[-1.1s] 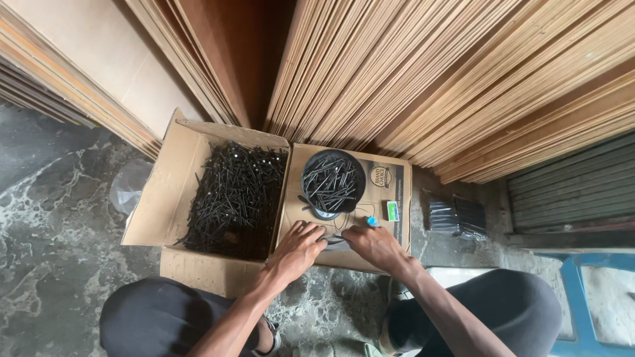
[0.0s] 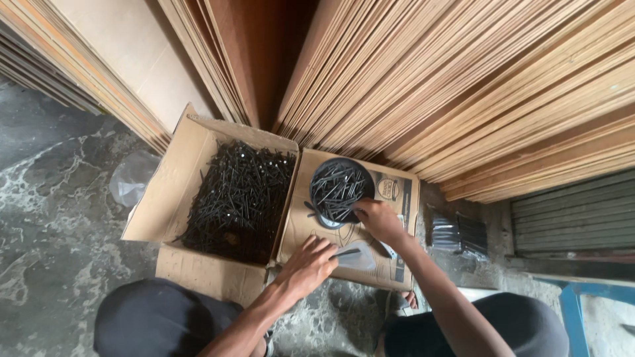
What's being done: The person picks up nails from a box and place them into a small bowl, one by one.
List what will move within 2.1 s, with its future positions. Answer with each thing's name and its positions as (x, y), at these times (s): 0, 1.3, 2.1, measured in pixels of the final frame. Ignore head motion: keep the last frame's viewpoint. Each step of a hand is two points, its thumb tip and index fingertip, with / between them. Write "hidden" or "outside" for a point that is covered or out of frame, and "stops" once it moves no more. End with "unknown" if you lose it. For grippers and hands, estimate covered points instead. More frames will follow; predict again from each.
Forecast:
right hand: (356, 214)/(350, 209) (366, 198)/(362, 198) (357, 255)/(357, 258)

